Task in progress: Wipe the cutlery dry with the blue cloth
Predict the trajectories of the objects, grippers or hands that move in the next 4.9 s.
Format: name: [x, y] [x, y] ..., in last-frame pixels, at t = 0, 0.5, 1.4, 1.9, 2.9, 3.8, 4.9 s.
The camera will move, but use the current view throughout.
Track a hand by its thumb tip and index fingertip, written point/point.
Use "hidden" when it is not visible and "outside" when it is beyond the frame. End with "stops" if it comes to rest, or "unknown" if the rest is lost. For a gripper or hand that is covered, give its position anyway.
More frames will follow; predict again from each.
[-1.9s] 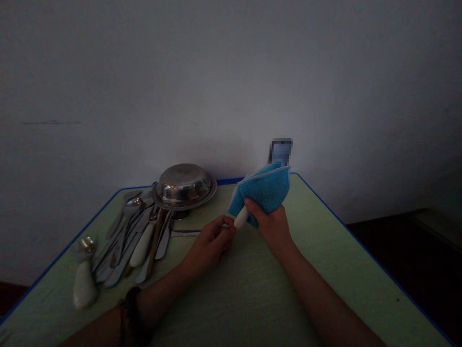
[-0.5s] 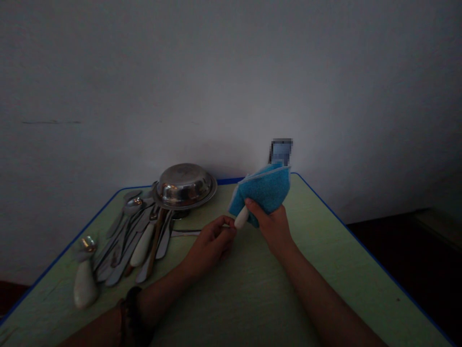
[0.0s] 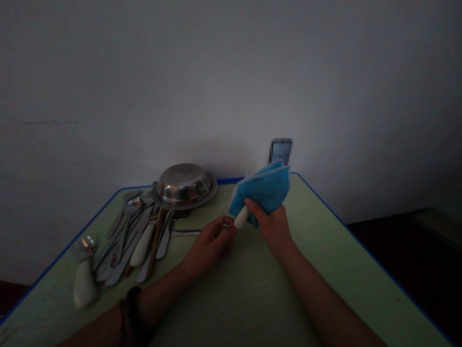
blue cloth: [261, 189] [261, 189] [264, 190] [263, 190] [262, 189] [263, 190] [256, 197]
left hand: [237, 228]/[235, 231] [237, 229]/[235, 231] [236, 229]/[235, 230] [237, 228]/[235, 232] [238, 228]/[236, 231] [236, 228]/[233, 231] [244, 234]/[239, 248]

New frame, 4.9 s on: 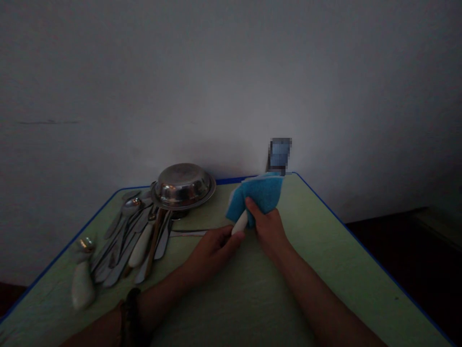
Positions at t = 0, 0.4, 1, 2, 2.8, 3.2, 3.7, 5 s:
blue cloth: [256, 197] [246, 196] [277, 191] [271, 186] [260, 198] [255, 195] [244, 203] [252, 193]
small white-handled fork: [243, 218] [233, 220] [264, 208] [234, 207] [226, 203] [231, 207] [241, 222] [238, 213]
left hand: [243, 234]/[238, 248] [239, 224]/[233, 242] [240, 228]/[236, 248] [232, 217]/[241, 222] [227, 217]/[226, 215] [232, 219]/[231, 221] [242, 232]/[242, 240] [238, 227]/[238, 236]
right hand: [250, 199]/[247, 202] [233, 212]/[234, 211] [278, 185]/[274, 186] [291, 178]/[278, 173] [273, 190]/[266, 187] [273, 187]/[258, 183] [255, 196]/[249, 210] [272, 188]/[259, 187]

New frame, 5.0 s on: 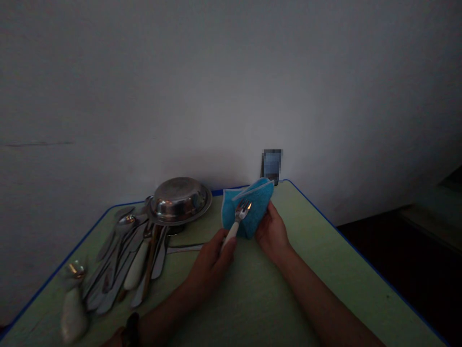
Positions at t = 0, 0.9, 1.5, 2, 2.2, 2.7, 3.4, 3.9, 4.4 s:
blue cloth: [248, 205] [246, 218] [244, 216] [249, 208] [250, 205] [236, 222] [247, 212] [247, 216] [260, 204]
small white-handled fork: [235, 226] [240, 234] [239, 235] [236, 225] [225, 219] [233, 242] [235, 233] [237, 235] [249, 224]
left hand: [236, 240]/[236, 249] [239, 245]/[243, 250] [241, 248]/[241, 254] [234, 238]/[236, 245] [228, 232]/[232, 241] [240, 243]/[243, 251] [233, 234]/[237, 239] [233, 234]/[233, 263] [232, 236]/[238, 261]
right hand: [266, 199]/[254, 200] [251, 209]/[250, 219] [248, 211]/[247, 213] [260, 202]/[254, 199] [256, 205]/[253, 197] [242, 217]/[239, 214] [250, 210]/[247, 211] [252, 207]/[254, 226] [269, 196]/[260, 199]

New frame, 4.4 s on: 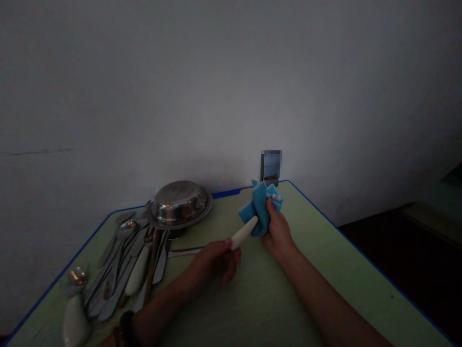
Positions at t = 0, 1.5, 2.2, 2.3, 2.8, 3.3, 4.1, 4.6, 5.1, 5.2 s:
left hand: [233, 239]/[239, 264] [239, 245]/[238, 249] stops

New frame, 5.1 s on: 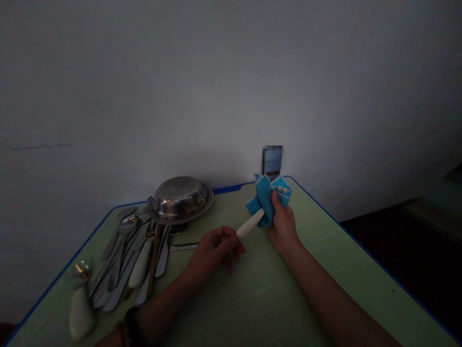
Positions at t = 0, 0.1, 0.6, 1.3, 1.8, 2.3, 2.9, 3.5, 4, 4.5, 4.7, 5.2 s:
blue cloth: [268, 199] [268, 198] [268, 199] [265, 202] [265, 203] [266, 201] [265, 201] [258, 203] [253, 206] [253, 208] [250, 208] [256, 207]
small white-handled fork: [255, 220] [255, 220] [255, 220] [255, 222] [256, 222] [256, 221] [257, 221] [249, 226] [245, 230] [246, 231] [243, 231] [248, 231]
left hand: [240, 238]/[237, 242] [240, 239]/[238, 243] [240, 239]/[237, 243] [240, 241]/[237, 245] [242, 244]/[239, 245] [245, 243]/[242, 244] [244, 241]/[243, 243] [247, 241]/[247, 248] [245, 242]/[241, 259] [245, 244]/[241, 261] [244, 241]/[239, 260] [246, 248]/[243, 262]
right hand: [275, 191]/[267, 194] [274, 191]/[267, 194] [274, 191]/[267, 194] [270, 194]/[264, 198] [269, 195]/[264, 198] [270, 194]/[264, 197] [270, 194]/[264, 198] [263, 198]/[257, 205] [257, 202]/[254, 205] [257, 203]/[255, 212] [253, 207]/[251, 204] [262, 198]/[264, 217]

